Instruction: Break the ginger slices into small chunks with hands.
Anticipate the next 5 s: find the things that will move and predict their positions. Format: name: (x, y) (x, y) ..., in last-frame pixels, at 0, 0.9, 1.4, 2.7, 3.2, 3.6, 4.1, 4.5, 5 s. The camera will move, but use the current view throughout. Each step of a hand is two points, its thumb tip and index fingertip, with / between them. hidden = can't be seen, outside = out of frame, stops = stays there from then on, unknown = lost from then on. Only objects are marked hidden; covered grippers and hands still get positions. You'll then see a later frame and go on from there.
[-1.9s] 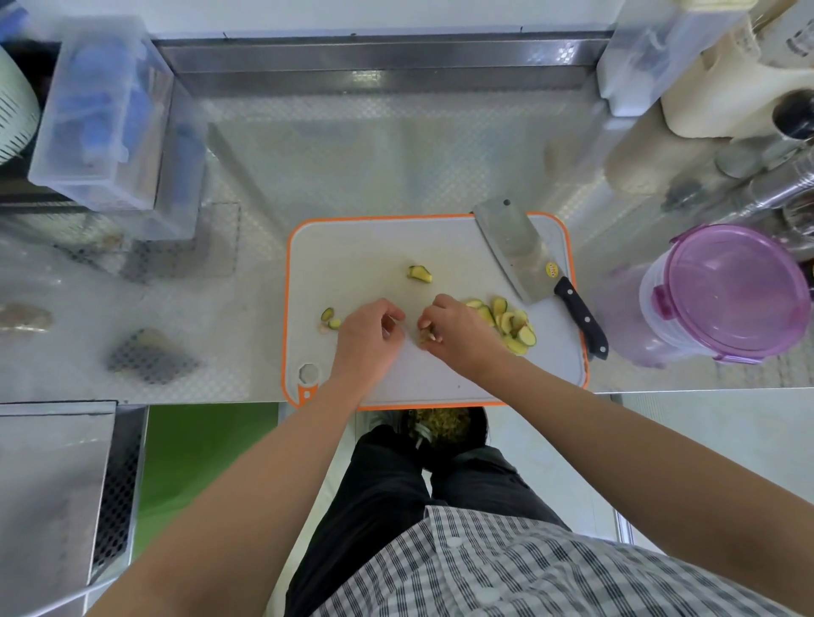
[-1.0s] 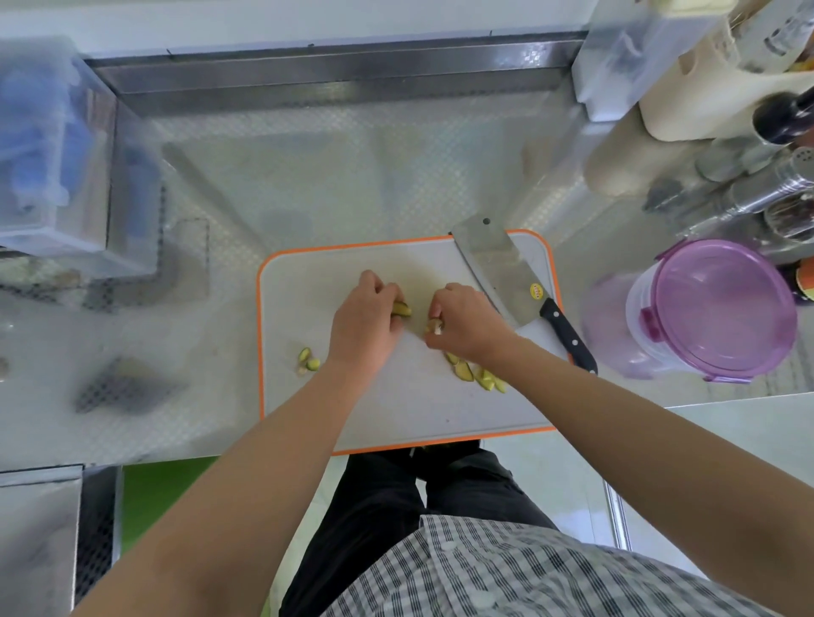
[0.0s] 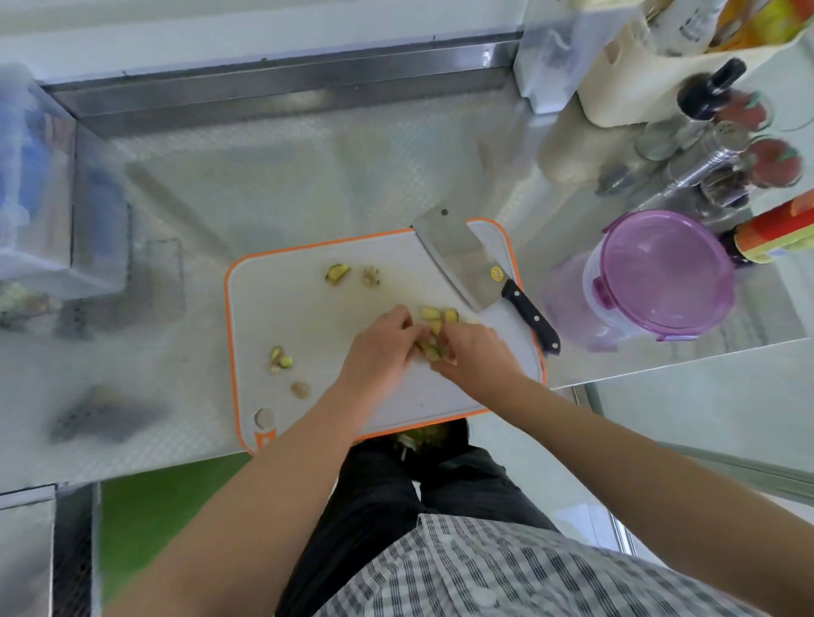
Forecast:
stack of yellow ginger slices: hidden (429, 355) (430, 352) (422, 347) (417, 342) (405, 325) (396, 267) stops
left hand: (409, 346)/(416, 337) (411, 365)/(417, 359) (420, 350)/(428, 337) (416, 354)/(420, 342) (409, 349)/(411, 335) (395, 319)/(397, 314) (378, 295)/(384, 290) (424, 316)/(435, 303) (446, 328)/(445, 314)
right hand: (431, 353)/(445, 346) (433, 357)/(440, 352) (445, 330)/(446, 317) (427, 347)/(426, 338) (422, 347)/(421, 334) (412, 325)/(408, 321) (411, 258)/(408, 247) (464, 325)/(456, 309) (453, 331)/(455, 312)

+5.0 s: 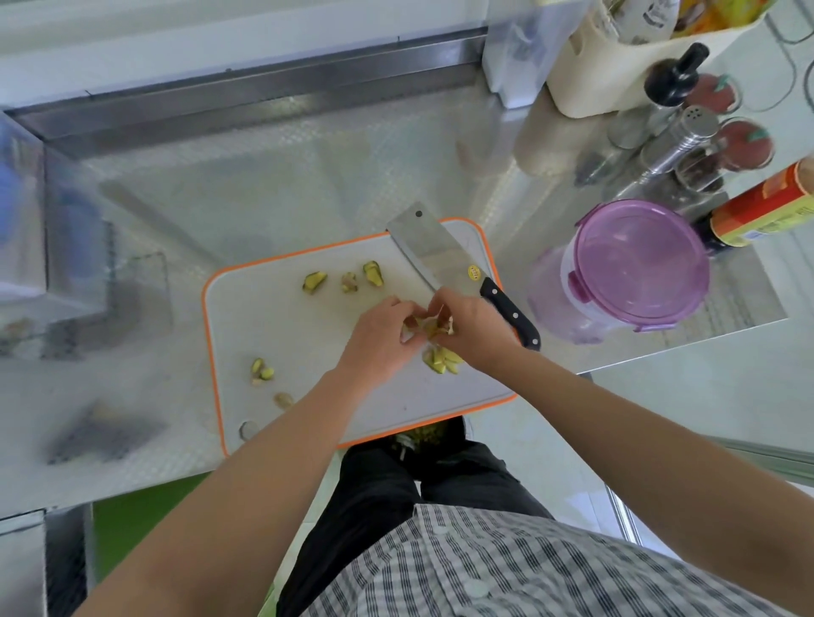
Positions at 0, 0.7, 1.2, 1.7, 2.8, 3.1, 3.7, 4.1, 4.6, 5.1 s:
brownish stack of ginger slices: (426, 326) (425, 323) (425, 323) (395, 275) stops
left hand: (424, 330)/(423, 317) (412, 327)/(417, 328) (414, 329)/(428, 333) (376, 313)/(380, 309) (371, 274)/(363, 268) (372, 281)/(363, 261) (436, 332)/(436, 313) (446, 333)/(455, 322) (444, 337)/(448, 324) (441, 332)/(452, 323)
right hand: (433, 333)/(433, 313) (430, 335)/(433, 323) (430, 327)/(434, 319) (394, 279)/(401, 268) (394, 280)/(384, 253) (390, 275)/(385, 258) (470, 333)/(467, 316) (468, 353)/(473, 335) (466, 344)/(467, 332) (471, 344)/(477, 341)

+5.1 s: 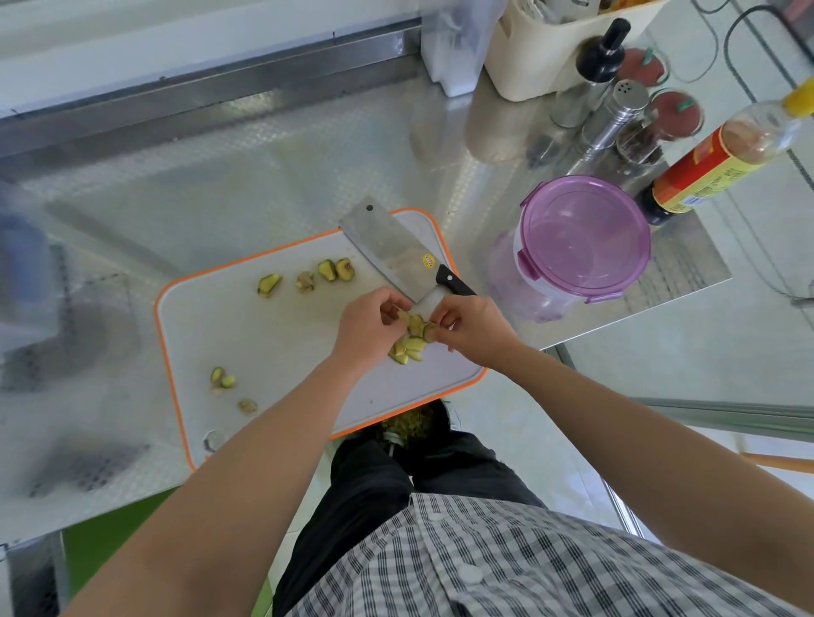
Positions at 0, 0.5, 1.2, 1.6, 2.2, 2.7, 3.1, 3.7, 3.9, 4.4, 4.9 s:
round stack of ginger slices: (417, 326) (412, 325) (409, 316) (395, 312) (391, 322) (385, 323) (319, 309) (281, 306) (269, 305) stops
left hand: (400, 322)/(409, 312) (383, 322)/(390, 314) (395, 319)/(406, 305) (388, 319)/(393, 309) (387, 327)/(386, 314) (379, 327)/(377, 316) (308, 305)/(310, 312) (294, 306)/(294, 296) (357, 330)/(367, 312) (391, 351)/(397, 333) (368, 336)/(369, 333)
right hand: (431, 332)/(436, 328) (414, 324)/(422, 309) (406, 322)/(412, 312) (395, 318)/(403, 308) (400, 323)/(402, 317) (386, 329)/(388, 319) (331, 314)/(324, 305) (371, 297)/(358, 298) (402, 323)/(397, 315) (405, 357)/(415, 344) (391, 353)/(399, 346)

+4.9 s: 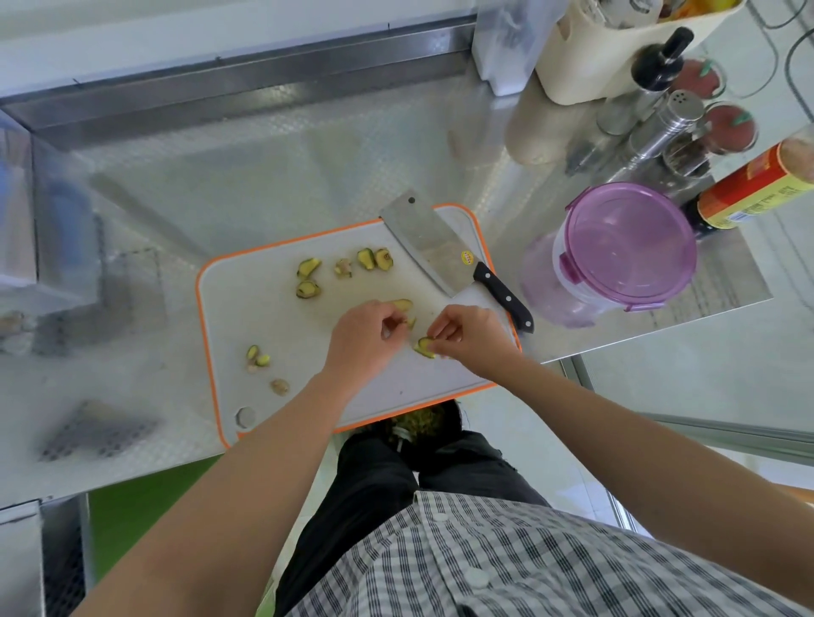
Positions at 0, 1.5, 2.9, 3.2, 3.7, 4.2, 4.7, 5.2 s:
stack of pale ginger slices: (426, 346) (424, 331) (427, 323) (425, 328) (422, 317) (420, 314) (397, 317) (342, 291)
left hand: (403, 327)/(404, 324) (421, 325)/(414, 324) (423, 329)/(422, 327) (414, 330)/(420, 324) (416, 320)/(413, 313) (418, 315)/(421, 314) (391, 315)/(401, 311) (333, 285)/(328, 281)
right hand: (425, 346)/(433, 339) (429, 338)/(430, 331) (421, 333)/(434, 322) (425, 331)/(430, 326) (424, 331)/(426, 319) (430, 313)/(430, 310) (401, 317)/(408, 312) (405, 309)/(405, 296)

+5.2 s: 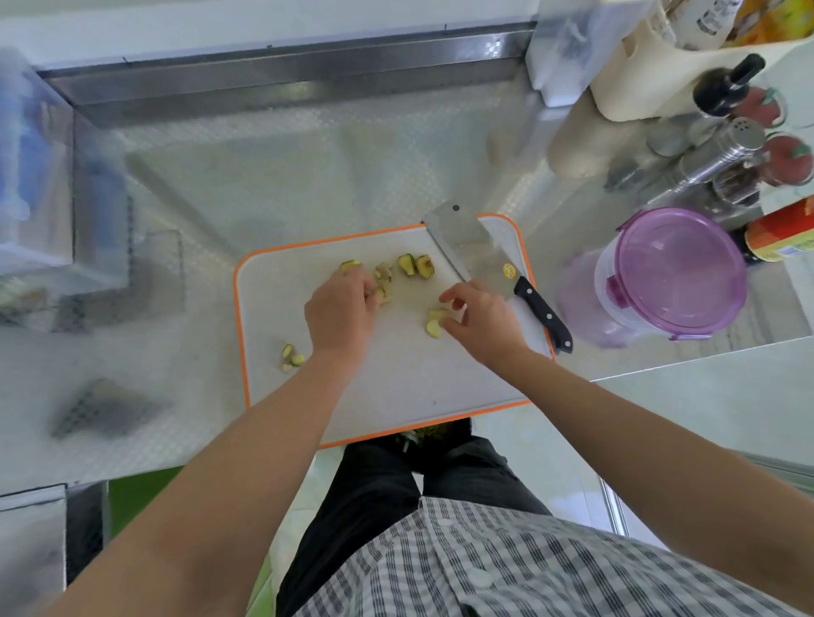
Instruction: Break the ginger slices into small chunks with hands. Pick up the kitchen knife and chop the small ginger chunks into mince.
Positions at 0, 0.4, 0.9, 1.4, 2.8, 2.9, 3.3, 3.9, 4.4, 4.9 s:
cleaver with black handle: (492, 266) (492, 266) (492, 266) (492, 266) (492, 266) (492, 266) (492, 266) (489, 267) (498, 292) (501, 334)
stack of pale ginger slices: (380, 295) (380, 298) (380, 298) (380, 298) (421, 300) (421, 301) (431, 311) (453, 329) (452, 330) (452, 348)
left hand: (373, 289)/(368, 285) (423, 331)/(424, 318) (432, 330)/(432, 329) (427, 317)/(427, 321) (422, 306)/(411, 302) (428, 310)/(417, 308) (434, 312)/(429, 310) (454, 328)/(446, 323) (452, 335)/(447, 320) (449, 352)/(437, 345)
right hand: (444, 319)/(444, 305) (442, 326)/(444, 322) (448, 332)/(448, 323) (444, 326)/(443, 319) (433, 307)/(436, 303) (432, 307)/(434, 302) (440, 314)/(436, 309) (533, 303)/(530, 279) (526, 326)/(540, 315) (534, 364)/(549, 377)

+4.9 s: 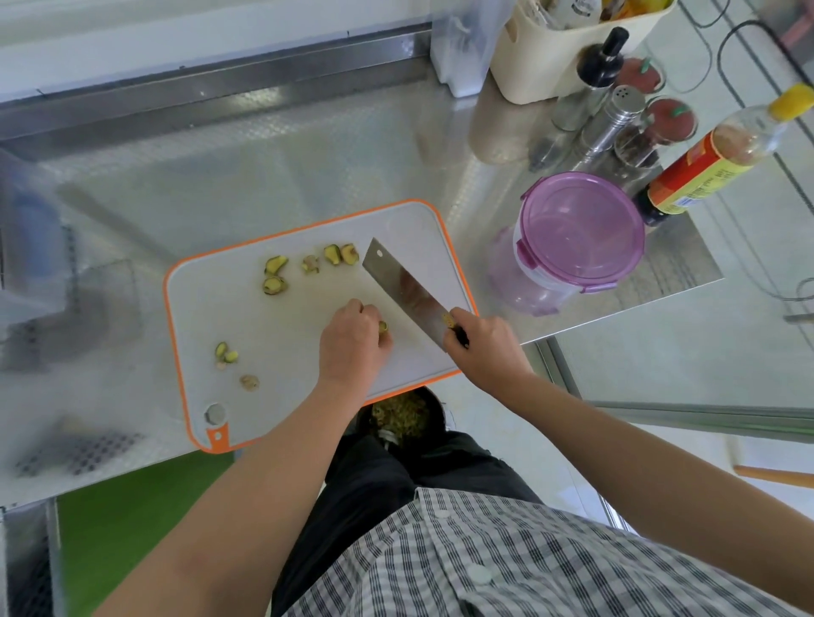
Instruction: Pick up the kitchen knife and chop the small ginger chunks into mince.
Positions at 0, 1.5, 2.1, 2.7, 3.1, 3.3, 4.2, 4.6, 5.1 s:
cleaver with black handle: (424, 307) (384, 315) (378, 314) (376, 317) (379, 314) (378, 316) (374, 317) (366, 316) (373, 319)
left hand: (380, 332)/(369, 327) (371, 336)/(374, 343) (371, 338)/(376, 341) (372, 336)/(375, 338) (374, 333)/(377, 332) (374, 330)/(377, 330) (371, 329)/(372, 332) stops
right hand: (456, 330)/(468, 339) (418, 336)/(418, 337) (411, 337)/(410, 337) (412, 341)/(409, 339) (412, 338)/(414, 337) (413, 340)/(414, 339) (405, 338)/(406, 337) (400, 341)/(400, 337) (405, 343)/(407, 343)

